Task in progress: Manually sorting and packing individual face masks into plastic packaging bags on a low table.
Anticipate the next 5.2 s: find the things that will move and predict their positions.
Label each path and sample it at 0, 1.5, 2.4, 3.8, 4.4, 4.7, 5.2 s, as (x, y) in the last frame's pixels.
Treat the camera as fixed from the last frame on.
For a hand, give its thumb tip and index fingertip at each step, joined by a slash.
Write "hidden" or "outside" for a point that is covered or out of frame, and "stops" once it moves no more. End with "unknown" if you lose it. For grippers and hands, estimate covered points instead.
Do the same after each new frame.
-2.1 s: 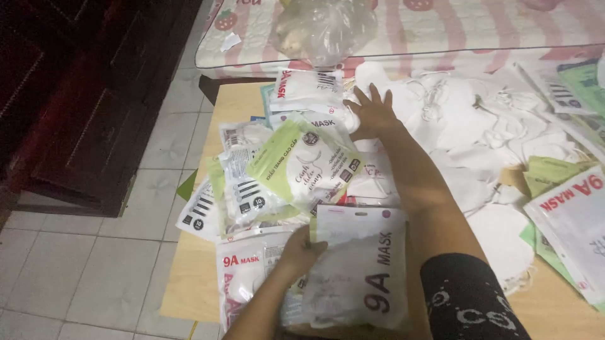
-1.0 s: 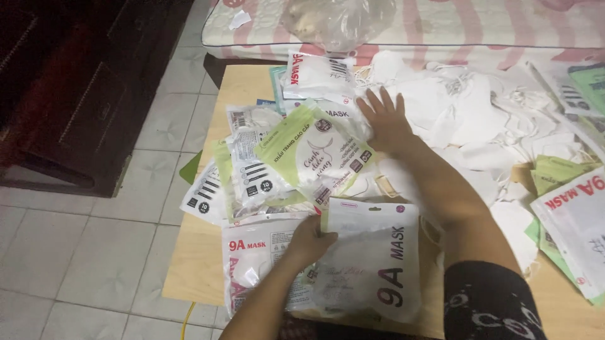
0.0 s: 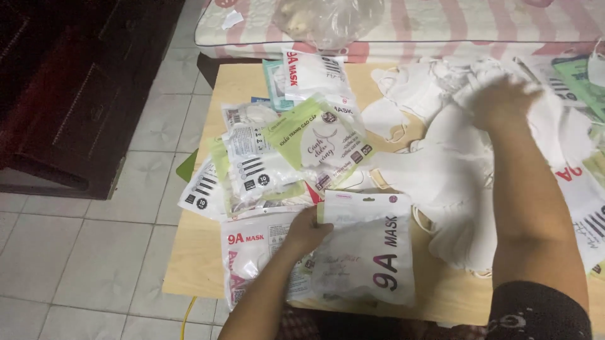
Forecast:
white 9A mask bag with purple lettering: (364, 247) (357, 252) (250, 191) (252, 200) stops
green Canh Dieu Vang mask bag: (317, 142) (317, 142) (335, 148) (490, 187) stops
red and white 5D Loc Phat bag: (364, 181) (364, 181) (364, 181) (335, 204) (359, 266) stops
clear 9A mask bag with purple lettering: (342, 110) (342, 110) (342, 110) (342, 110) (342, 110) (351, 138) (390, 166)
pile of loose white masks: (477, 137) (579, 159) (586, 205) stops
left hand: (328, 230)/(328, 215) (333, 231)/(326, 215) (206, 200)/(204, 199) (203, 204)/(198, 202) stops
right hand: (475, 118)/(496, 86) (444, 192)/(436, 167) (363, 154)/(364, 164) (338, 191)/(368, 170) (385, 213)/(382, 191) (357, 168)/(347, 136) (386, 199)/(384, 174)

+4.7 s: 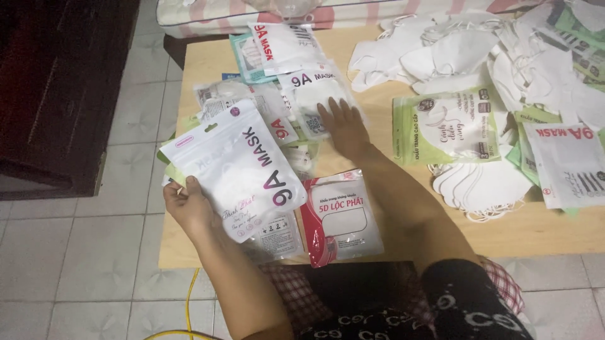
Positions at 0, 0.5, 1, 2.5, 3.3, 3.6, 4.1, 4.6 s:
white 9A mask bag with purple lettering: (236, 170) (235, 169) (214, 160) (227, 165) (225, 162) (225, 162) (217, 156) (255, 166)
green mask bag with brown stripes: (174, 175) (175, 175) (158, 186) (172, 181) (169, 181) (169, 183) (162, 185) (208, 166)
green Canh Dieu Vang mask bag: (445, 127) (445, 127) (445, 127) (443, 121) (352, 123) (351, 124) (336, 111) (334, 114)
clear 9A mask bag with purple lettering: (320, 100) (360, 125) (361, 122) (361, 122) (361, 122) hidden hidden hidden
left hand: (188, 180)/(184, 181) (185, 181)/(182, 183) (171, 187)/(168, 187) (186, 181)/(182, 184) (183, 180)/(178, 185) (182, 182)/(176, 188) (174, 183)/(170, 188) (217, 169)/(214, 175)
right hand: (333, 135)/(319, 104) (363, 162)/(360, 139) (314, 134)/(316, 121) (433, 135)/(434, 140) (367, 140)/(369, 141) (385, 117)/(388, 113) (361, 111)/(376, 101) (292, 180)/(301, 162)

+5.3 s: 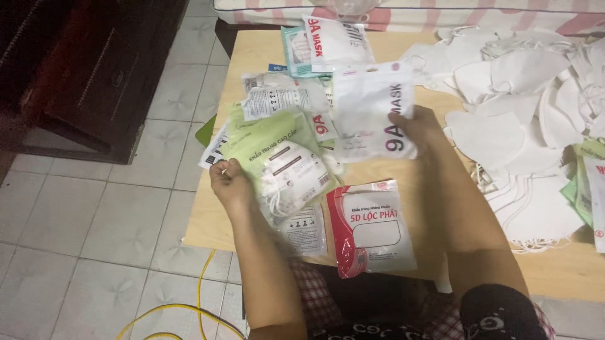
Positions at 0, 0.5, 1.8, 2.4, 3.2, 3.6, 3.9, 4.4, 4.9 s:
white 9A mask bag with purple lettering: (373, 111) (381, 141) stops
green mask bag with brown stripes: (282, 165) (247, 177) (253, 177) (270, 177) (232, 160) (262, 151) (362, 82) (368, 87) (354, 69)
white 9A mask bag with red lettering: (288, 104) (277, 99) (371, 107) (378, 106) (378, 106) (378, 106) hidden hidden hidden
green Canh Dieu Vang mask bag: (244, 123) (208, 146) (218, 142) (241, 144) (292, 108) (300, 100) (301, 106) (296, 111) (309, 81)
left hand: (228, 162)/(228, 163) (187, 181)/(189, 183) (194, 179)/(196, 180) (208, 173)/(212, 174) (185, 184)/(189, 184) (217, 169)/(220, 170) (296, 112)/(288, 104) (318, 134)/(303, 108) (277, 137)/(261, 116)
right hand: (388, 117)/(396, 113) (306, 118)/(297, 100) (393, 99)/(398, 89) (294, 171)/(295, 167) (315, 88)/(330, 71) (300, 171)/(300, 145) (402, 96)/(407, 89) (389, 103)/(403, 89) (418, 125)/(431, 107)

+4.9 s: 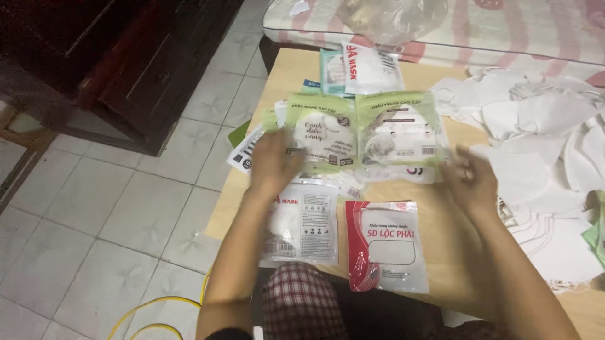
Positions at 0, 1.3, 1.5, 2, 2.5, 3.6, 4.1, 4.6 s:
red and white 5D Loc Phat bag: (386, 246) (410, 150) (405, 134) (397, 135) (407, 183) stops
clear 9A mask bag with printed instructions: (301, 224) (322, 144) (319, 134) (303, 140) stops
red-lettered 9A bag with teal bag: (365, 70) (365, 70) (365, 70) (365, 70) (350, 60) (375, 96) (369, 135) (378, 140)
left hand: (303, 155)/(292, 133) (296, 151)/(285, 130) (302, 143)/(291, 123) (276, 133)/(258, 120) (258, 177)/(249, 173) (265, 179)/(258, 178) (262, 183)/(256, 182) (277, 190)/(274, 194)
right hand: (444, 166)/(460, 151) (423, 138)/(438, 129) (417, 122)/(434, 114) (419, 107)/(438, 82) (348, 89)/(336, 76) (367, 123)/(353, 104) (344, 194)/(335, 159) (497, 252)/(500, 242)

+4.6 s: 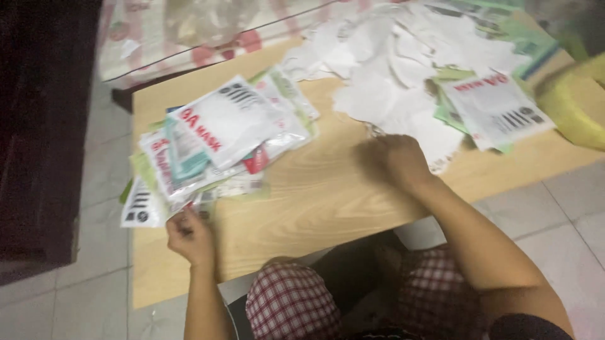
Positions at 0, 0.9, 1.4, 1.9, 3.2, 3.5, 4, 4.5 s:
white folded face mask: hidden (407, 143) (355, 165) (361, 168) (356, 162) (337, 183) (346, 187) (345, 186)
white folded face mask: hidden hidden hidden (424, 127) (416, 135) (369, 170) (358, 176) (354, 175)
left hand: (186, 208)/(187, 212) (355, 167)/(352, 163) (336, 154)/(340, 152) (327, 157)/(334, 155) (324, 150)/(328, 146) (333, 154)/(339, 152) (346, 161)/(350, 159) (339, 161)/(343, 152)
right hand: (375, 152)/(376, 144) (422, 138)/(419, 132) (357, 169)/(353, 166) (428, 127)/(439, 96) (416, 128)/(420, 110) (370, 181)/(366, 158) (348, 180)/(355, 152) (352, 164)/(351, 151)

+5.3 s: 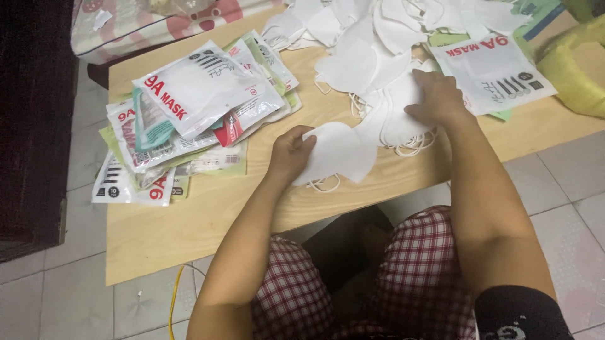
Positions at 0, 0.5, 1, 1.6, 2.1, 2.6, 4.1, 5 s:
white folded face mask: (331, 159) (328, 155) (319, 143) (321, 167) (324, 155) (326, 166) (322, 154) (315, 148)
white folded face mask: (338, 150) (334, 147) (317, 135) hidden hidden hidden hidden hidden
white folded face mask: (405, 111) (396, 104) (383, 131) (342, 147) (327, 134) (337, 149) (327, 145) (316, 134)
white folded face mask: hidden hidden hidden (410, 100) (410, 100) (410, 100) (395, 109) (361, 151)
left hand: (313, 139)/(317, 133) (301, 134)/(305, 127) (295, 129)/(297, 123) (319, 133)/(322, 130) (291, 123)/(296, 122) (307, 129)/(312, 127) (302, 130)/(309, 116) (303, 124)/(308, 118)
right hand: (411, 108)/(418, 73) (405, 109)/(407, 92) (387, 126)/(387, 98) (344, 140)/(340, 117) (342, 127)/(337, 116) (344, 139)/(340, 133) (390, 103)/(412, 74) (366, 118)/(363, 103)

